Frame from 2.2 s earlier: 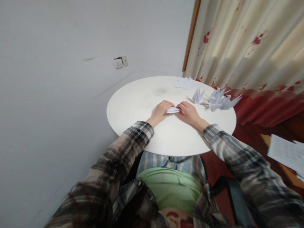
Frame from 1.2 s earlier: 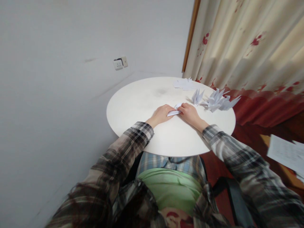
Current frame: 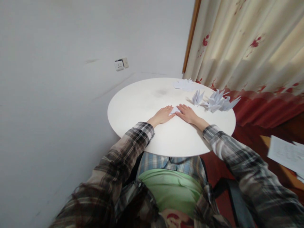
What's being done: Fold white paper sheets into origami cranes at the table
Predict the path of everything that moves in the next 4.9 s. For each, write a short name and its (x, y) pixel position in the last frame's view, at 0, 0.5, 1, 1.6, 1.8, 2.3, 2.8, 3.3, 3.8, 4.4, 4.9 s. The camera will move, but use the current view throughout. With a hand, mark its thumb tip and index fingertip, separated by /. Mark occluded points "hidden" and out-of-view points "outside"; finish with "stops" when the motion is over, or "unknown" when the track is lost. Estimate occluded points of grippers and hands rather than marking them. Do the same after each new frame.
white paper being folded into a crane: (175, 111) (176, 110) (175, 114) (173, 114) (172, 114) (171, 114) (171, 116) stops
left hand: (175, 114)/(173, 108) (175, 113)/(173, 109) (177, 119)/(176, 110) (174, 112)/(173, 111) (173, 113)/(173, 111) (170, 109)/(170, 110) (169, 110)/(169, 112) (168, 111)/(170, 112) (170, 116)/(172, 114) stops
right hand: (176, 113)/(176, 107) (179, 110)/(182, 105) (176, 117)/(177, 110) (177, 112)/(178, 113) (174, 115)/(176, 114) (175, 111)/(173, 110) (174, 112)/(173, 111) (176, 113)/(172, 113) (171, 117)/(171, 116) (172, 115)/(170, 114) (173, 114)/(171, 114)

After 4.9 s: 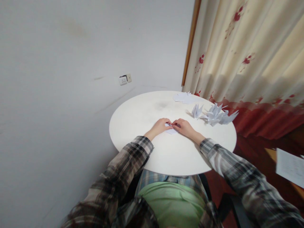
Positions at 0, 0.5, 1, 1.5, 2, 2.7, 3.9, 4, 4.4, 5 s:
white paper being folded into a crane: (170, 128) (171, 128) (171, 128) (170, 122) (171, 122) (169, 122) (172, 123) stops
left hand: (173, 128)/(172, 126) (172, 127)/(171, 125) (172, 127)/(171, 126) (171, 125)/(172, 120) (172, 125)/(170, 118) (170, 123)/(169, 121) (172, 125)/(174, 122) stops
right hand: (173, 126)/(172, 126) (176, 125)/(171, 126) (176, 126)/(172, 127) (171, 127)/(170, 122) (171, 127)/(174, 119) (172, 126)/(170, 124) (174, 124)/(174, 125) (175, 124)/(175, 124) (174, 124)/(174, 124) (175, 124)/(174, 122)

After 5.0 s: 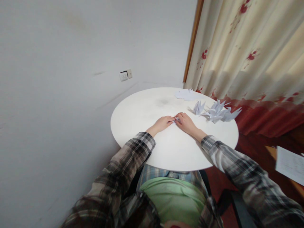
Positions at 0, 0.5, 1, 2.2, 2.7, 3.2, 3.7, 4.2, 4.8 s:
white paper being folded into a crane: (174, 120) (175, 120) (174, 121) (176, 121) (176, 122) (174, 120) (173, 120) (172, 120) (174, 112)
left hand: (173, 122)/(176, 121) (172, 122)/(176, 121) (171, 121)/(176, 120) (172, 121)/(177, 120) (175, 122)/(178, 121) (173, 121)/(175, 118) (171, 122)/(174, 120) (173, 122)/(173, 121) (173, 114)/(171, 102)
right hand: (176, 121)/(175, 119) (178, 122)/(175, 119) (179, 122)/(175, 120) (179, 121)/(176, 120) (178, 122)/(176, 120) (178, 121)/(176, 119) (178, 121)/(175, 121) (174, 123)/(174, 122) (179, 115)/(176, 114)

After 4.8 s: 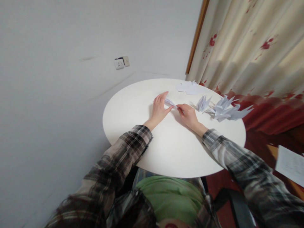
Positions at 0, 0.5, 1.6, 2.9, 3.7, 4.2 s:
left hand: (172, 107)/(170, 94) (176, 106)/(175, 106) stops

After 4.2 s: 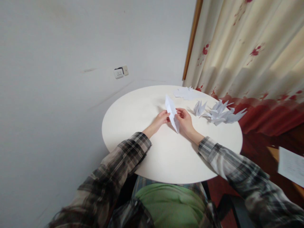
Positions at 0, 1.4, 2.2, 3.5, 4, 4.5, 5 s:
right hand: (176, 116)/(176, 110) (172, 117)/(173, 114) (171, 117)/(172, 115) (172, 116)/(177, 113) (171, 115)/(175, 117) (174, 114)/(178, 113) (175, 114)/(179, 112)

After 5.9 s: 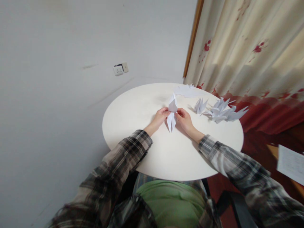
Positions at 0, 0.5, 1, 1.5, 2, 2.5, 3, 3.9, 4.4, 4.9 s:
left hand: (171, 113)/(172, 112) (172, 113)/(171, 111) (173, 112)/(172, 111) (173, 112)/(172, 110) (172, 112)/(168, 104) (172, 111)/(167, 108) (172, 113)/(170, 110) (170, 116)/(172, 113) (173, 114)/(173, 111) (173, 113)/(171, 107)

